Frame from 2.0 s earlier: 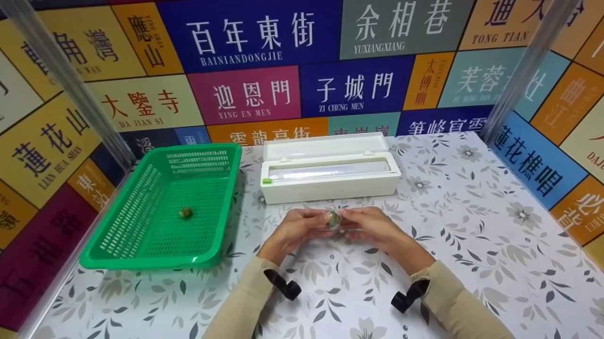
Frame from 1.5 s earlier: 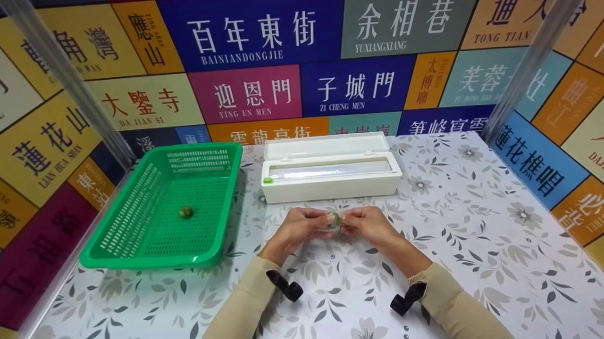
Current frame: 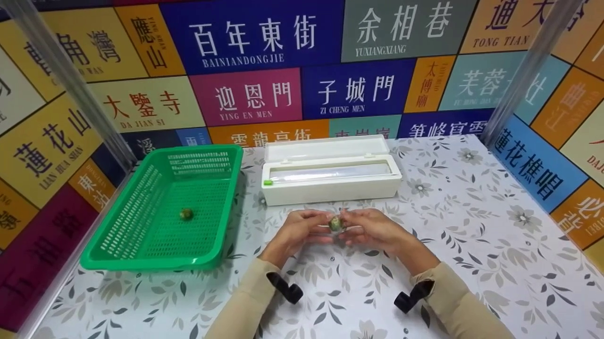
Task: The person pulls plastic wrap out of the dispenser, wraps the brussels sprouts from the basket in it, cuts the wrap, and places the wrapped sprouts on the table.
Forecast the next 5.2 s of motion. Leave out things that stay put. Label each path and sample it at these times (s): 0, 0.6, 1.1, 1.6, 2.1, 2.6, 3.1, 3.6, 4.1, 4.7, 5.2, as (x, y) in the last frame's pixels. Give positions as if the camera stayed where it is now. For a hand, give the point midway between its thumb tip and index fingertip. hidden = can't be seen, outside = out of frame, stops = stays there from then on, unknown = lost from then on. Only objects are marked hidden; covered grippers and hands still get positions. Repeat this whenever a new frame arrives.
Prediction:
wrapped brussels sprout: (336, 224) (338, 232) (361, 223) (399, 217) (419, 217) stops
left hand: (338, 211) (341, 218) (361, 213) (399, 208) (421, 212) (419, 215) (418, 217) (374, 203) (313, 168) (291, 164) (289, 175)
right hand: (344, 213) (345, 222) (368, 212) (405, 207) (425, 214) (425, 215) (424, 215) (418, 196) (403, 168) (387, 161) (386, 163)

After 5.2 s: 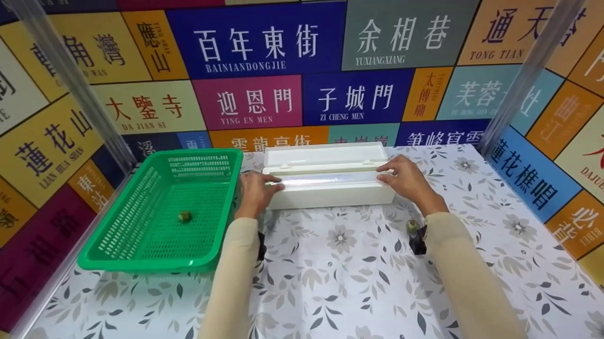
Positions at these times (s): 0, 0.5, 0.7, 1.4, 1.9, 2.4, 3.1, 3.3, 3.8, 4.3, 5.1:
clear plastic wrap sheet: (329, 179) (328, 179) (328, 178) (329, 175) (330, 174) (327, 174) (326, 172) (326, 171) (327, 162) (328, 156) (330, 139)
left hand: (288, 180) (287, 181) (287, 181) (287, 166) (289, 165) (284, 166) (281, 158) (281, 156) (277, 146) (273, 127) (264, 93)
right hand: (384, 171) (381, 176) (382, 175) (383, 164) (380, 162) (381, 158) (385, 157) (387, 156) (392, 143) (399, 125) (409, 90)

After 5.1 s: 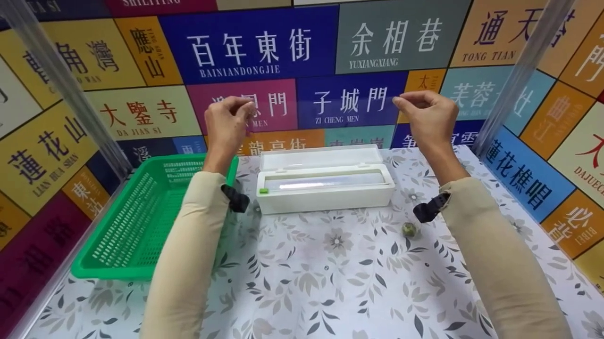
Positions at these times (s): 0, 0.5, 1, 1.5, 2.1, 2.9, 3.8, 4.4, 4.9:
clear plastic wrap sheet: (324, 143) (323, 139) (329, 162) (332, 194) (336, 221) (329, 236) stops
left hand: (258, 98) (257, 93) (256, 137) (270, 191) (299, 244) (278, 281) stops
right hand: (402, 93) (409, 86) (422, 140) (427, 206) (419, 243) (404, 268) (397, 256) (398, 264) (399, 270)

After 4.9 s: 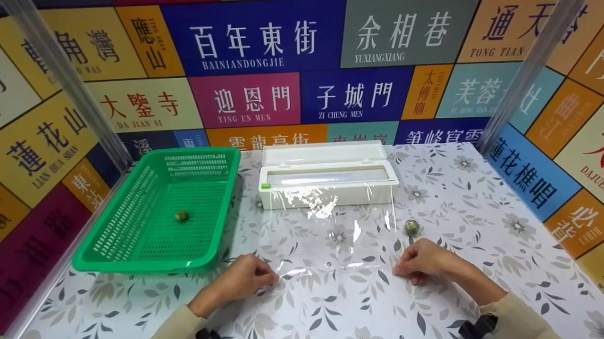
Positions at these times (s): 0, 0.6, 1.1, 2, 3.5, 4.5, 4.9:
green brussels sprout: (181, 217) (181, 217) (181, 217) (181, 217) (181, 217) (210, 156) (248, 157)
left hand: (284, 276) (262, 236) (217, 188) (179, 167) (195, 205) (218, 150) (259, 151)

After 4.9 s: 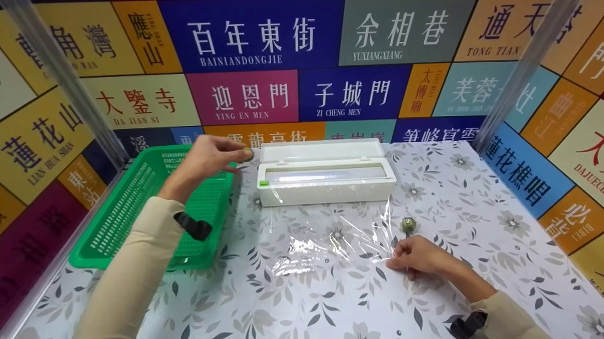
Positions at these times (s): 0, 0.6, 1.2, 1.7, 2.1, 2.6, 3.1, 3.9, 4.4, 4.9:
green brussels sprout: (247, 153) (305, 188) (329, 216) (335, 229) (334, 237) (332, 247) stops
left hand: (258, 148) (315, 185) (340, 211) (344, 226) (342, 236) (338, 244) (306, 269) (283, 270) (282, 250) (280, 241)
right hand: (397, 259) (396, 260) (397, 260) (397, 261) (397, 261) (397, 261) (402, 257) (393, 257) (395, 244) (390, 235)

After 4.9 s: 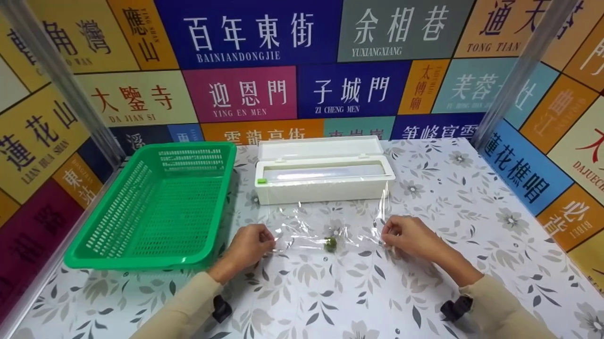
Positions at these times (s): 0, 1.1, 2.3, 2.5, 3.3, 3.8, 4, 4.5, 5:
green brussels sprout: (329, 245) (330, 246) (329, 238) (328, 235) (328, 228) (327, 220) (328, 218) (325, 210) (325, 207)
clear plastic wrap sheet: (328, 222) (327, 220) (327, 215) (326, 213) (326, 208) (326, 203) (327, 201) (326, 197) (325, 194)
left hand: (279, 240) (328, 238) (333, 233) (332, 230) (330, 222) (330, 215) (330, 212) (327, 205) (327, 203)
right hand: (389, 233) (349, 239) (340, 234) (338, 231) (336, 222) (338, 218) (337, 214) (336, 209) (335, 204)

